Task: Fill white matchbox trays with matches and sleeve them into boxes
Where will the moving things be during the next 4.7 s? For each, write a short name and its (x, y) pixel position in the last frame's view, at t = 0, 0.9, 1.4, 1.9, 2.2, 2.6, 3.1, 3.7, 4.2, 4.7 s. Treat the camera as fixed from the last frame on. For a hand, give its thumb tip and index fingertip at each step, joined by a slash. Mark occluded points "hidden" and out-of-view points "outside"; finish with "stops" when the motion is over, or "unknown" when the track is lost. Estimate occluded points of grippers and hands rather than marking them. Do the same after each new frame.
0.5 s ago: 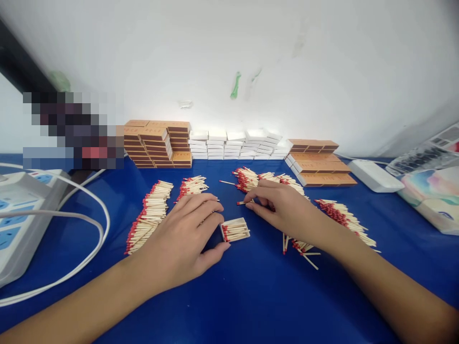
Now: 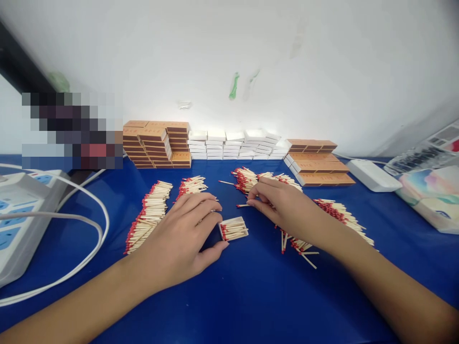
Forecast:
small bunch of red-tipped matches: (245, 205) (243, 208) (240, 209) (255, 200) (255, 201) (251, 197) (243, 206) (250, 195) (250, 198) (243, 210)
right hand: (250, 201)/(251, 204) (249, 207)/(252, 211) (246, 208)/(252, 213) (253, 202)/(255, 205) (258, 203)/(265, 208) (257, 198)/(262, 200) (250, 204)/(254, 210) (255, 197)/(255, 199) (258, 197)/(260, 204) (254, 206)/(255, 213)

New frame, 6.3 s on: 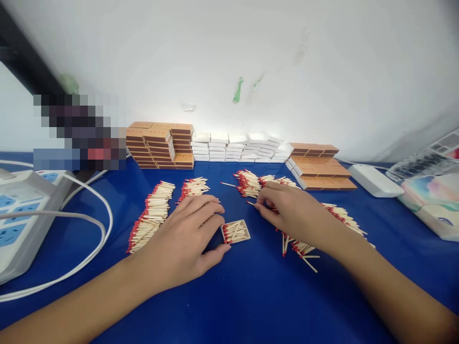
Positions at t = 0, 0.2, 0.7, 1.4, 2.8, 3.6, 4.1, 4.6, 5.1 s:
small bunch of red-tipped matches: hidden hidden (253, 198) (250, 203) (235, 229) hidden hidden hidden hidden
right hand: (260, 203)/(265, 210) (258, 200)/(262, 204) (257, 198)/(258, 202) (257, 202)/(266, 209) (243, 225)/(244, 230) (243, 227)/(244, 233) (244, 242)/(227, 252) (247, 231)/(244, 240) (245, 255)/(254, 254)

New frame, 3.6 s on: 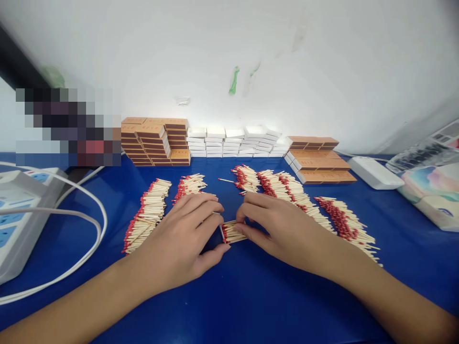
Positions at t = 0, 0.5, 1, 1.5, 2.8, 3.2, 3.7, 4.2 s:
single red-tipped match: hidden hidden hidden (239, 243) (237, 247) (232, 233) hidden hidden
left hand: (227, 241)/(226, 227) (225, 239)/(225, 228) (226, 241)/(223, 228) (227, 240)/(224, 226) (223, 234)/(221, 219) (225, 238)/(224, 224) (226, 239)/(224, 227) (227, 239)/(225, 228)
right hand: (240, 224)/(241, 230) (241, 239)/(223, 250) (244, 227)/(241, 237) (242, 252)/(251, 251) (246, 244)/(250, 252) (243, 229)/(244, 237) (255, 194)/(259, 195) (254, 191)/(257, 196)

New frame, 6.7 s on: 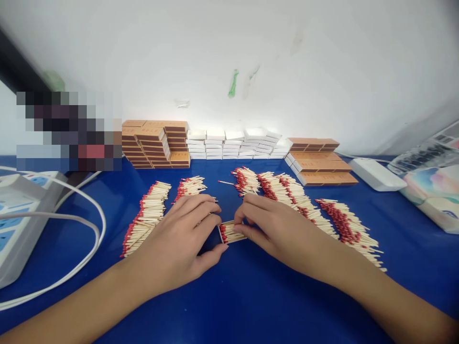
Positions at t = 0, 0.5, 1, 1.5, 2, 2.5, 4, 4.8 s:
right hand: (238, 224)/(239, 227) (259, 193)/(265, 199) (254, 197)/(255, 201) (256, 197)/(258, 203) (258, 200)/(260, 206) (258, 199)/(261, 208) (274, 176)/(274, 181) (244, 151)/(250, 161)

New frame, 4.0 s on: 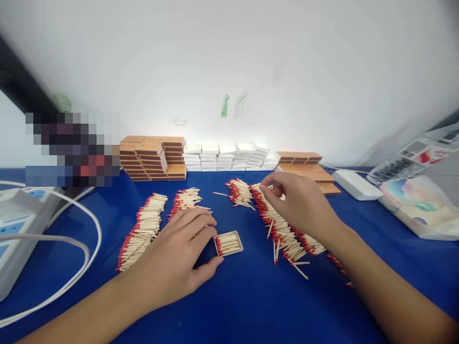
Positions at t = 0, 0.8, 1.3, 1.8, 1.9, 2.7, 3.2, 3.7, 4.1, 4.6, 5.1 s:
white matchbox tray: (228, 244) (228, 248) (228, 249) (226, 247) (224, 239) (216, 212) (216, 213) (218, 213) stops
orange matchbox sleeve: (149, 147) (149, 147) (152, 147) (156, 146) (175, 141) (242, 201) (239, 203) stops
left hand: (220, 253)/(219, 238) (220, 258)/(220, 244) (222, 263)/(219, 245) (220, 257)/(220, 242) (218, 250)/(218, 235) (208, 221)/(205, 211) (209, 224)/(206, 213) (209, 225)/(208, 212) (210, 227)/(208, 213) (213, 228)/(210, 211) (212, 226)/(207, 208)
right hand: (264, 188)/(265, 193) (236, 165)/(242, 174) unknown

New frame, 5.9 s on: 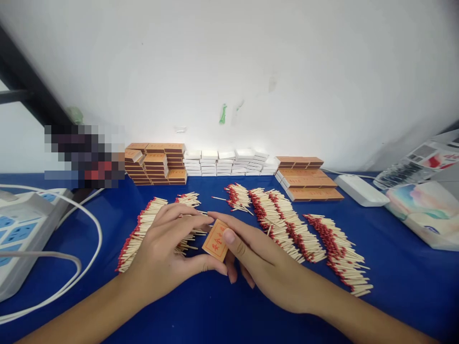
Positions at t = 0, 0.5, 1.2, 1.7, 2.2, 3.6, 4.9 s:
orange matchbox sleeve: (218, 240) (332, 160) (310, 175) (304, 169) (290, 171) stops
left hand: (224, 264)/(213, 222) (219, 246)/(218, 225) (218, 246)/(216, 231) (217, 248)/(217, 234) (216, 248)/(218, 235) (213, 245)/(221, 237) (213, 242)/(219, 234)
right hand: (221, 234)/(202, 221) (331, 154)/(325, 155) (301, 180)/(308, 175) (294, 172)/(308, 173) (280, 175)/(293, 171) (284, 172)/(297, 168) (299, 187)/(303, 186)

